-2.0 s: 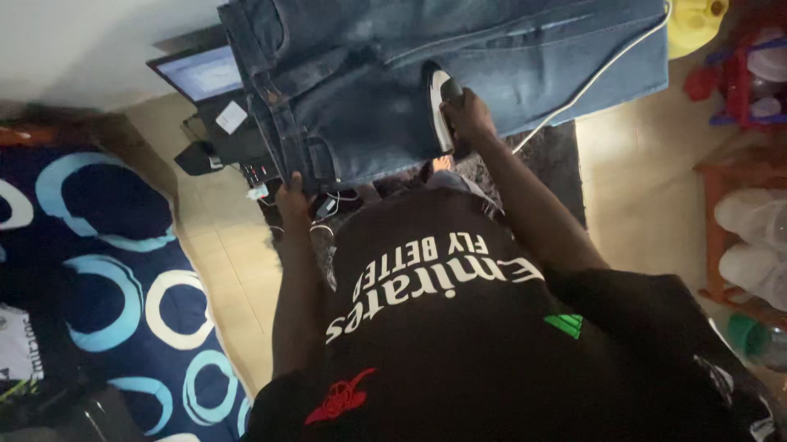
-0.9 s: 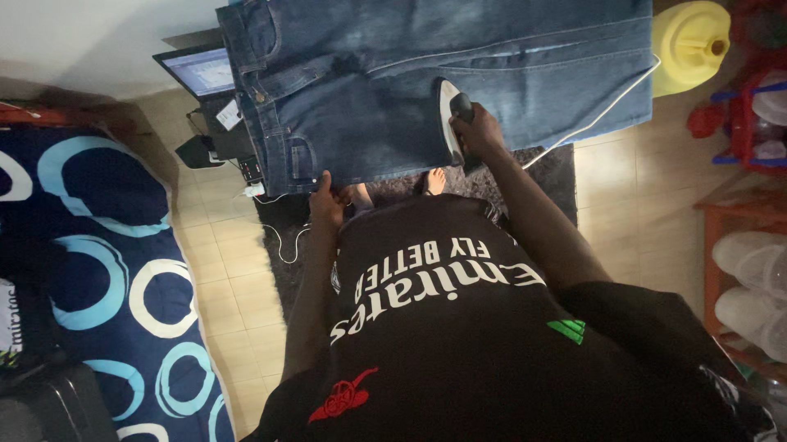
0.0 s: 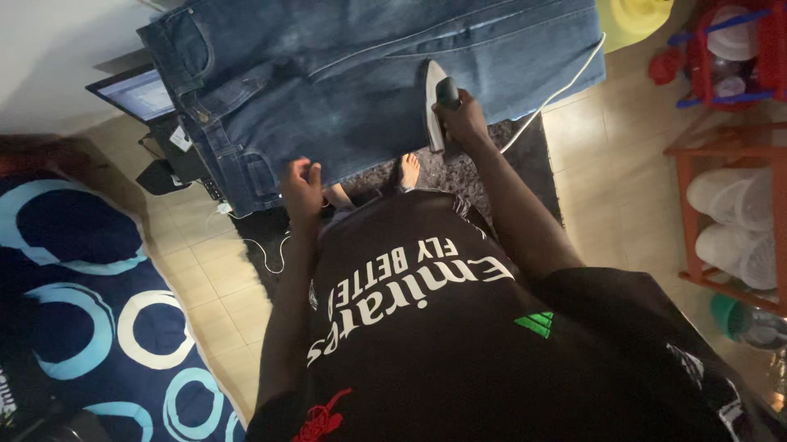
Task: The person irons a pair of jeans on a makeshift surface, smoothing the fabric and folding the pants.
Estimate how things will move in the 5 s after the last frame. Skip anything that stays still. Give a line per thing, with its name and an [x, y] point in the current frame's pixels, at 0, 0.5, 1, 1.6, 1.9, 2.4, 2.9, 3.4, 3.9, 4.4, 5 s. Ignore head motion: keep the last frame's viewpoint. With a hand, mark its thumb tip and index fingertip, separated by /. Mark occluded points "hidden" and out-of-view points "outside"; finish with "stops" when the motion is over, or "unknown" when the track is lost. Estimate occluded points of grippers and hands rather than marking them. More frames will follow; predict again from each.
white and black clothes iron: [441, 106] [478, 98] [489, 84] [491, 84] [491, 87] [477, 94] [471, 109] [456, 117] [443, 76] [452, 66] [424, 116]
left hand: [318, 166]/[306, 162] [325, 169]/[309, 155] [327, 169]/[311, 156] [321, 167]/[305, 159] [312, 169]/[294, 163] [298, 174]/[268, 164] [279, 180]/[253, 170] [285, 177]/[259, 174] [305, 188]/[276, 170] [300, 184]/[264, 164] [298, 181]/[257, 164]
right hand: [431, 106]/[445, 89] [475, 82]/[482, 90] [491, 64]/[496, 74] [487, 70]/[496, 76] [489, 71]/[501, 68] [479, 76]/[494, 65] [466, 87]/[475, 84] [452, 107]/[448, 105] [442, 67]/[433, 67] [460, 59]/[452, 42] [428, 119]/[426, 108]

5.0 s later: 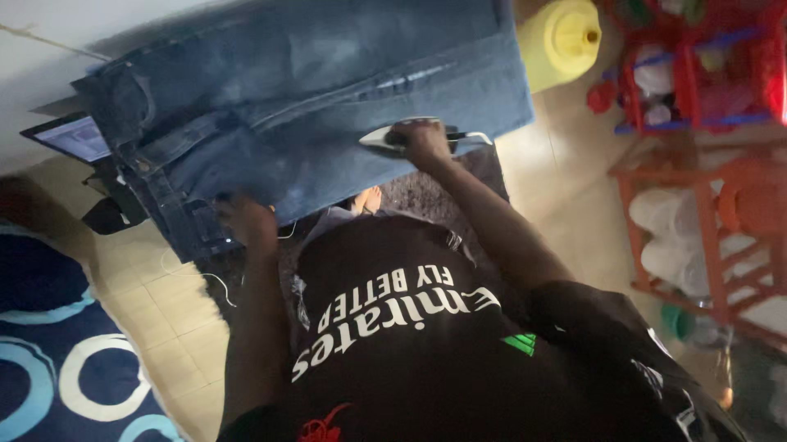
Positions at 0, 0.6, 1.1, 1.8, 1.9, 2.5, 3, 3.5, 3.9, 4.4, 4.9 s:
white and black clothes iron: [397, 140] [400, 146] [416, 120] [455, 117] [465, 106] [483, 55] [479, 60] [466, 114] [432, 126] [433, 104] [432, 123]
blue denim jeans: [307, 110] [307, 110] [307, 110] [307, 110] [307, 110] [307, 110] [307, 110] [307, 110] [307, 110] [375, 78] [379, 80]
left hand: [272, 208]/[228, 193] [307, 190]/[277, 164] [328, 194]/[286, 158] [367, 162]/[331, 122] [364, 164]/[328, 126] [360, 158]/[326, 140] [359, 163]/[326, 149] [347, 159]/[324, 157] [357, 162]/[352, 151] [306, 210]/[305, 211] [296, 207]/[303, 205]
right hand: [401, 143]/[399, 132] [404, 148]/[406, 133] [417, 125]/[420, 107] [452, 122]/[449, 111] [465, 112]/[456, 99] [493, 43]/[485, 45] [481, 48]/[474, 48] [469, 119]/[458, 108] [433, 123]/[427, 107] [432, 109]/[432, 92] [431, 118]/[435, 101]

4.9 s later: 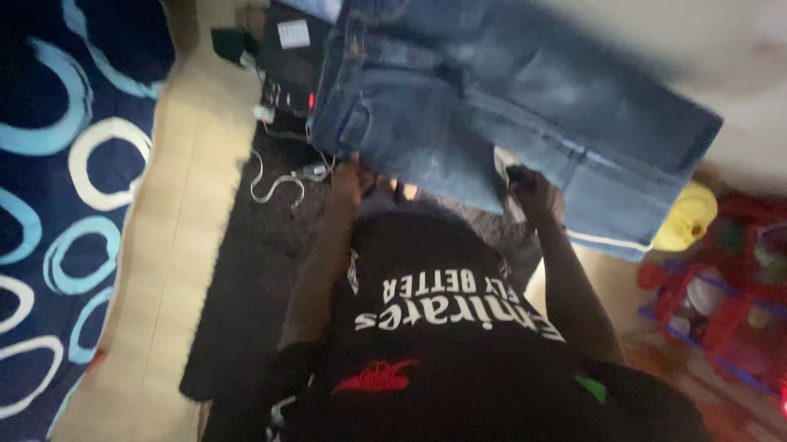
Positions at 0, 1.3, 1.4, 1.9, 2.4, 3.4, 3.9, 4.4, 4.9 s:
white and black clothes iron: [512, 183] [476, 180] [465, 183] [453, 169] [458, 140] [468, 133] [424, 118] [426, 126] [436, 132]
blue denim jeans: [504, 117] [539, 154] [542, 166] [545, 167] [558, 161] [548, 146] [543, 142] stops
left hand: [353, 152]/[360, 155] [351, 151]/[346, 156] [356, 155]/[351, 161] [364, 159]/[355, 161] [364, 149]/[355, 155] [390, 88]/[377, 85] [387, 83]/[379, 83] stops
right hand: [515, 179]/[529, 170] [468, 187]/[484, 178] [462, 190]/[477, 185] [447, 170]/[461, 159] [448, 157]/[455, 138] [468, 143]/[480, 134] [419, 129]/[430, 108] [422, 136]/[438, 113] [434, 140]/[446, 121]

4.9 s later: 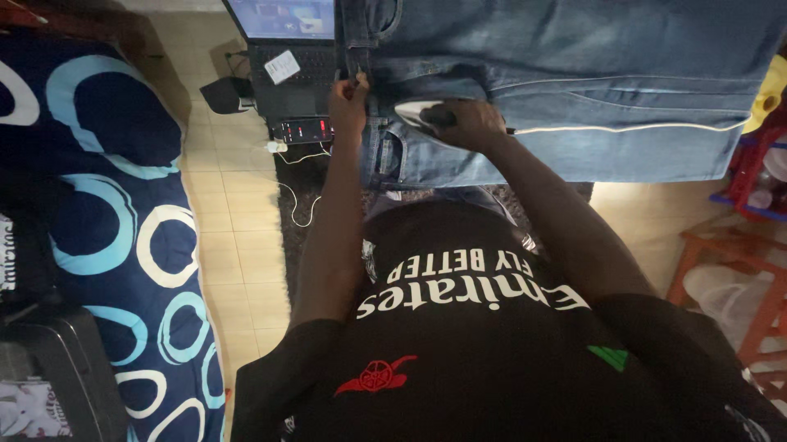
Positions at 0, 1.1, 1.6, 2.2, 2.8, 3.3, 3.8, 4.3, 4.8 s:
white and black clothes iron: [433, 119] [461, 126] [476, 147] [483, 160] [483, 163] [467, 167] [471, 155] [484, 164] [523, 149]
blue denim jeans: [547, 86] [547, 95] [547, 95] [547, 95] [547, 95] [547, 95] [560, 107] [548, 114] [531, 104]
left hand: [367, 82]/[358, 87] [407, 158]/[398, 120] [402, 158]/[399, 122] [403, 159]/[400, 124] [404, 159]/[401, 124] [407, 156]/[403, 125] [378, 161]/[361, 154] [382, 164]/[375, 161] [379, 161]/[373, 158]
right hand: [433, 128]/[440, 103] [460, 139]/[469, 118] [484, 157]/[487, 136] [486, 171]/[490, 155] [482, 175]/[489, 156] [469, 179]/[471, 165] [472, 173]/[479, 152] [477, 177]/[478, 160] [524, 158]/[534, 143]

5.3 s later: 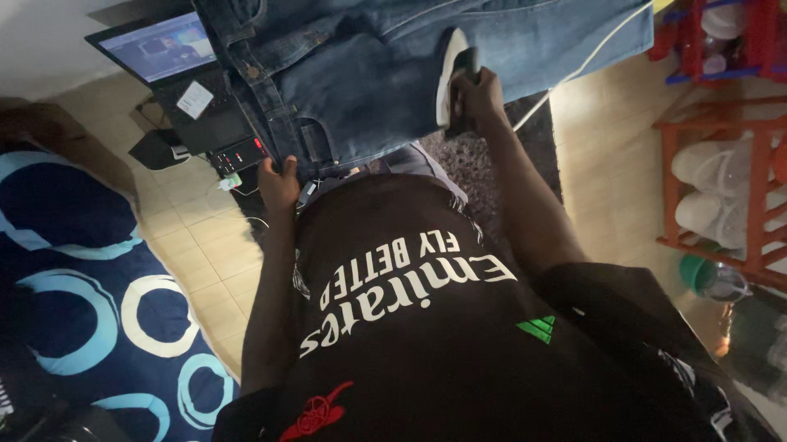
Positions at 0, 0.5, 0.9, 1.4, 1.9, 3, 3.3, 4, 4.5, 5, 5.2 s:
white and black clothes iron: [456, 80] [466, 83] [468, 87] [457, 88] [479, 77] [601, 52] [628, 36] outside outside outside outside
blue denim jeans: [406, 52] [419, 44] [419, 44] [419, 44] [419, 44] [419, 44] [419, 44] [385, 25] [411, 18] [415, 20] [407, 22]
left hand: [294, 155]/[272, 153] [332, 139]/[305, 107] [339, 149]/[317, 105] [340, 151]/[314, 107] [341, 142]/[319, 96] [317, 122]/[278, 114] [322, 112]/[289, 99] [311, 42]/[328, 53] [317, 87]/[331, 90] [326, 100]/[339, 101] [326, 105]/[339, 108]
right hand: [454, 82]/[461, 86] [470, 79]/[472, 79] [480, 81]/[485, 83] [469, 82]/[470, 81] [468, 79]/[476, 80] [550, 52]/[550, 54] [590, 44]/[588, 44] outside outside outside outside

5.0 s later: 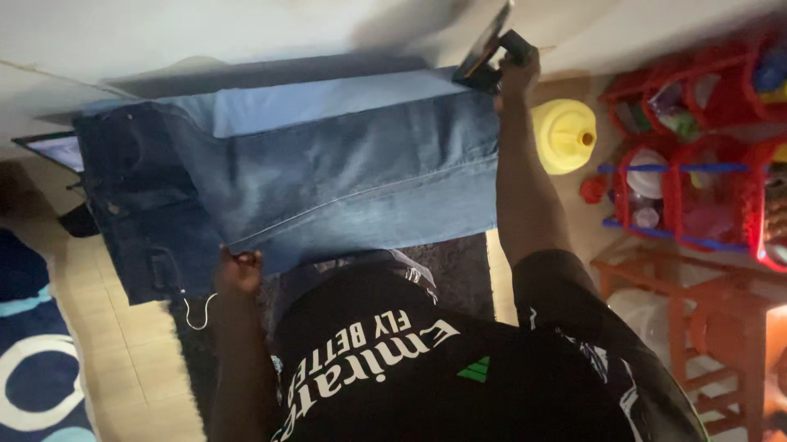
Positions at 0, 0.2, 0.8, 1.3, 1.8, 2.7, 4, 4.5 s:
white and black clothes iron: [492, 49] [493, 44] [490, 72] [490, 68] [491, 52] [476, 59] [492, 95] [492, 95]
blue denim jeans: [289, 190] [283, 190] [281, 192] [284, 195] [275, 196] [258, 213] [222, 247] [225, 243]
left hand: [217, 238]/[229, 240] [218, 241]/[230, 245] [215, 248]/[229, 246] [215, 250]/[228, 253] [260, 255]/[247, 235] [231, 240]/[255, 245] [174, 314]/[183, 317] [198, 304]/[204, 305]
right hand: [507, 48]/[516, 37] [500, 50]/[505, 42] [504, 79]/[504, 67] [507, 64]/[511, 45] [514, 49]/[514, 40] [503, 51]/[498, 48] [246, 217]/[243, 212] [140, 176]/[106, 151]

